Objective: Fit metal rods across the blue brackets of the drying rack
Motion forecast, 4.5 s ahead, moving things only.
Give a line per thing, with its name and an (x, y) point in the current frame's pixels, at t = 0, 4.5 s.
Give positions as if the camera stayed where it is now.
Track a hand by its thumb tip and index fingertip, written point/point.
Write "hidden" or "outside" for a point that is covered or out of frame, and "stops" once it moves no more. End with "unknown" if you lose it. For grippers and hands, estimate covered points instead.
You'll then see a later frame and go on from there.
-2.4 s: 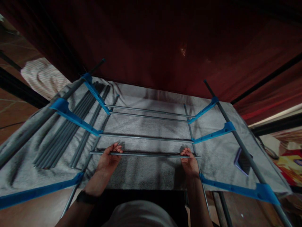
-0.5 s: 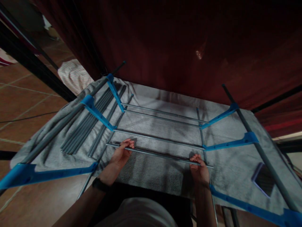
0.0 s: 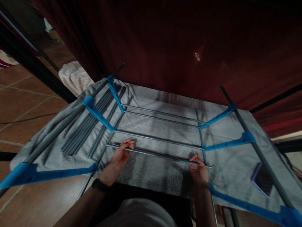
grey metal rod: (158, 156) (150, 152)
left hand: (130, 145)/(129, 141) (117, 137)/(118, 139)

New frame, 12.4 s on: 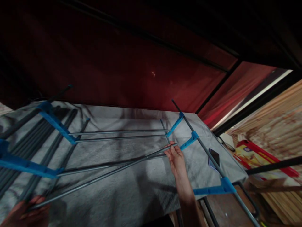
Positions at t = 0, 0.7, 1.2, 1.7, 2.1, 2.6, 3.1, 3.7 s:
grey metal rod: (120, 169) (120, 166) (125, 165) (117, 169) (106, 170) (75, 139) (133, 159) (116, 177)
right hand: (171, 146)/(171, 144) (172, 143)/(175, 147) (161, 148)/(163, 149) (155, 153)/(157, 149) (153, 153)/(156, 150) (141, 178)/(135, 185) (157, 161)/(155, 156) (157, 149)/(158, 148)

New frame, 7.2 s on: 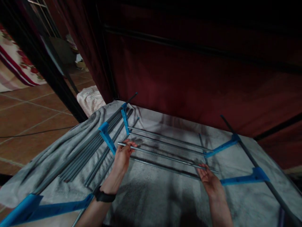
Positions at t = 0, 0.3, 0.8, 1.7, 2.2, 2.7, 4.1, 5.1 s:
grey metal rod: (163, 157) (163, 155) (163, 159) (157, 163) (156, 163) (156, 164) (159, 168) (159, 174)
left hand: (132, 143)/(129, 141) (128, 143)/(130, 142) (126, 153)/(126, 152) unknown
right hand: (205, 167)/(207, 167) (208, 165)/(210, 164) (217, 160)/(213, 158) (222, 164)/(214, 165) (215, 164)/(210, 164) (218, 160)/(212, 164) (200, 174)/(199, 174) (211, 188)/(210, 187)

